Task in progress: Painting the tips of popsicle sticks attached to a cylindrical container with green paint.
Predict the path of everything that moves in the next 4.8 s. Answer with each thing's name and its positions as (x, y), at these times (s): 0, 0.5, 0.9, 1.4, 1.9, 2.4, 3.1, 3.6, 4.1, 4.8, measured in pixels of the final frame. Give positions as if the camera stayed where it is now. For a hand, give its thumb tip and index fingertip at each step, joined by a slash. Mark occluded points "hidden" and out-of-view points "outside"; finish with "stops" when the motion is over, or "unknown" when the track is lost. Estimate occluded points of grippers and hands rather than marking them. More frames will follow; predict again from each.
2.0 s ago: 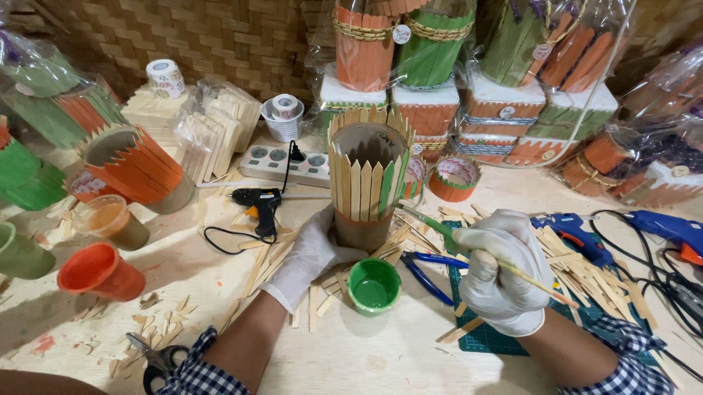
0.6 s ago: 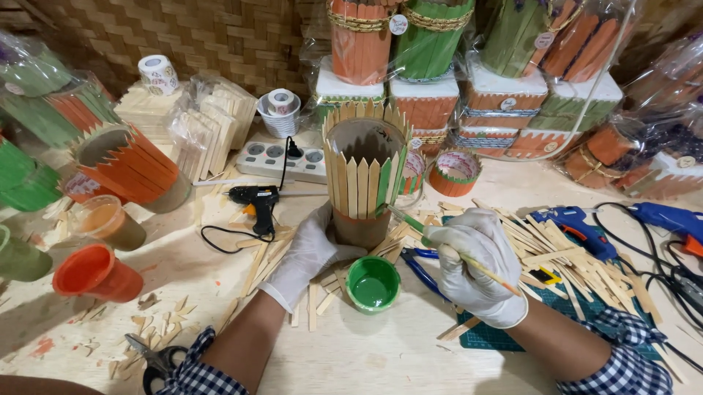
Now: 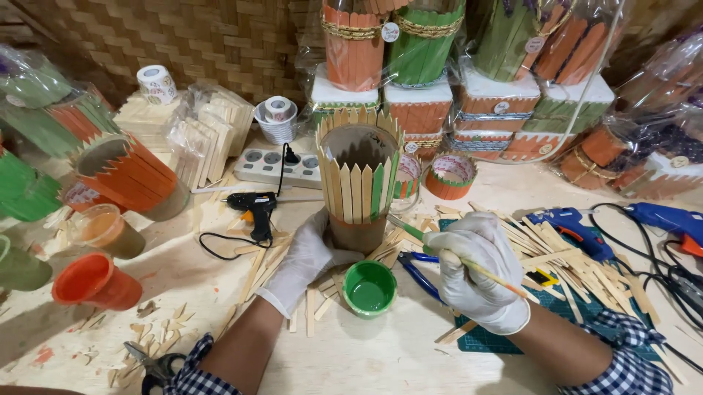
green paintbrush: (455, 255) (461, 254) (447, 255) (443, 255) (448, 254) (523, 260) (669, 219) (572, 224) (485, 226) (395, 256)
left hand: (389, 258)/(350, 232) (381, 258)/(353, 227) (378, 255)/(348, 228) (377, 255)/(352, 222) (365, 255)/(349, 208) (363, 260)/(352, 213) (363, 254)/(340, 222) (337, 206)/(354, 194) (364, 255)/(351, 202) (382, 254)/(350, 226)
right hand: (439, 248)/(432, 241) (447, 251)/(439, 235) (431, 245)/(427, 242) (427, 247)/(422, 242) (435, 248)/(423, 243) (538, 285)/(514, 247) outside/(678, 213) (561, 217)/(534, 212) (471, 236)/(454, 227) (378, 261)/(381, 259)

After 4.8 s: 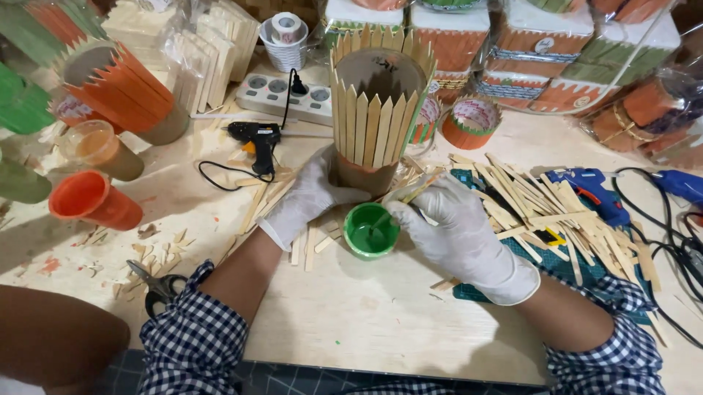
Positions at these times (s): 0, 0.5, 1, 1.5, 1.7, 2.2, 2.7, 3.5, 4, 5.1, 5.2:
green paintbrush: (406, 200) (400, 203) (403, 199) (413, 187) (431, 173) (435, 171) (461, 165) (565, 117) (533, 110) (521, 111) (525, 113)
left hand: (390, 199)/(360, 166) (385, 201)/(357, 172) (383, 199)/(356, 173) (360, 205)/(339, 176) (329, 222)/(314, 194) (334, 222)/(321, 186) (380, 201)/(364, 153) (376, 194)/(362, 145) (371, 195)/(354, 142) (373, 197)/(360, 140) (373, 196)/(360, 138)
right hand: (388, 204)/(392, 202) (381, 206)/(383, 205) (385, 199)/(390, 202) (395, 187)/(401, 188) (413, 171)/(415, 173) (435, 162)/(418, 172) (454, 160)/(436, 169) (555, 118)/(522, 124) (523, 108)/(493, 114) (515, 107)/(495, 105) (514, 109)/(493, 106)

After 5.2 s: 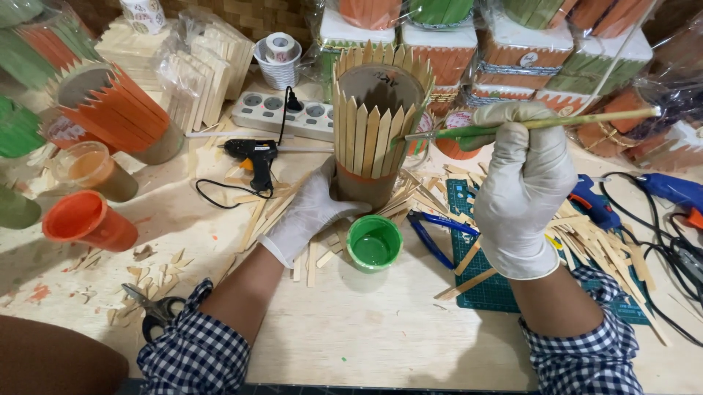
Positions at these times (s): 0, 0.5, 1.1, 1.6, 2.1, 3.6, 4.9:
green paintbrush: (523, 125) (538, 150) (515, 146) (553, 165) (524, 161) (537, 178) (487, 164)
right hand: (513, 122)/(491, 119) (527, 145)/(509, 135) (503, 142)/(485, 136) (539, 163)/(512, 148) (514, 157)/(513, 133) (532, 175)/(523, 160) (470, 159)/(458, 160)

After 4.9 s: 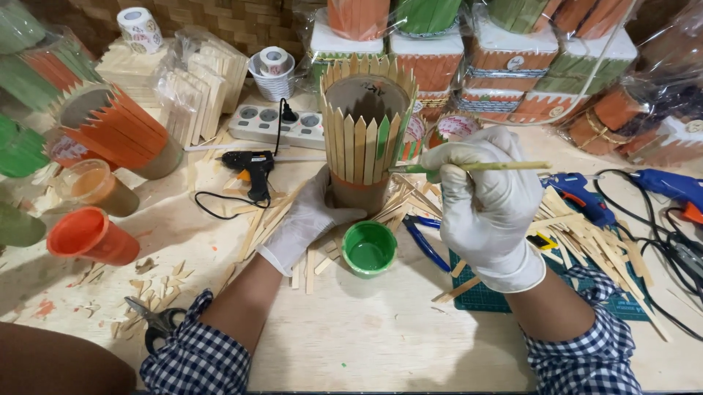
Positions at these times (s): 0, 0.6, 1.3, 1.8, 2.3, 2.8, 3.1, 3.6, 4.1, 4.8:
green paintbrush: (468, 167) (496, 169) (463, 168) (463, 178) (460, 181) (454, 176) (475, 186) (494, 192) (459, 179) (465, 187)
right hand: (451, 162)/(440, 164) (482, 160)/(470, 156) (448, 162)/(439, 156) (450, 170)/(448, 160) (447, 175)/(440, 165) (444, 171)/(443, 155) (458, 178)/(458, 160) (479, 182)/(465, 170) (446, 171)/(444, 161) (449, 177)/(451, 167)

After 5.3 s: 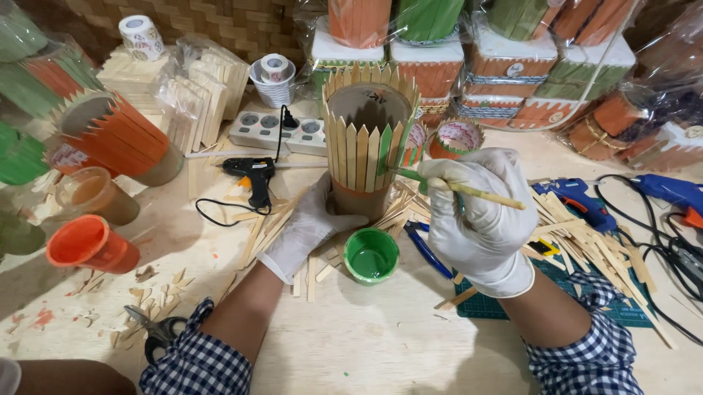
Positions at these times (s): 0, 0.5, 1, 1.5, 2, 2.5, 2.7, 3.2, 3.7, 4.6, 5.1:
cylindrical container covered in popsicle sticks: (365, 145) (364, 146) (366, 145) (366, 144) (364, 144) (365, 142) (369, 141) stops
green paintbrush: (453, 187) (469, 192) (471, 196) (474, 194) (497, 211) (517, 212) (501, 204) (429, 230) (422, 237) (484, 211) (475, 213)
right hand: (440, 177)/(442, 176) (452, 180)/(450, 173) (452, 186)/(451, 177) (456, 181)/(462, 175) (480, 198)/(477, 185) (504, 207)/(494, 180) (480, 193)/(468, 188) (431, 229)/(422, 231) (411, 240)/(402, 234) (480, 210)/(472, 206) (459, 204)/(460, 201)

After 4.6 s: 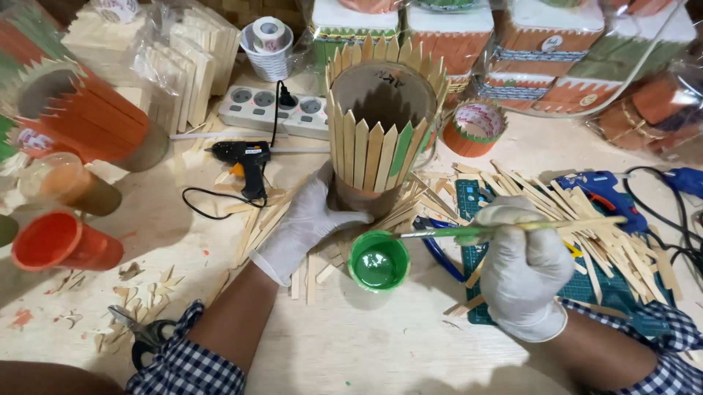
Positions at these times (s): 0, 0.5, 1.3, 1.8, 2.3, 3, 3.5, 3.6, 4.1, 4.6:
green paintbrush: (507, 228) (499, 234) (490, 232) (492, 236) (496, 243) (497, 238) (486, 238) (488, 235) (484, 237) (501, 245)
left hand: (371, 222)/(355, 156) (373, 222)/(356, 161) (391, 221)/(357, 184) (392, 218)/(361, 174) (387, 217)/(357, 184) (391, 217)/(356, 186) (391, 215)/(353, 186) (390, 216)/(352, 187) (391, 216)/(352, 189) (384, 222)/(357, 183)
right hand: (504, 227)/(494, 221) (481, 223)/(481, 217) (478, 225)/(473, 213) (472, 225)/(474, 220) (479, 229)/(474, 220) (487, 226)/(480, 218) (469, 226)/(465, 220) (474, 226)/(469, 216) (465, 226)/(462, 222) (491, 234)/(481, 225)

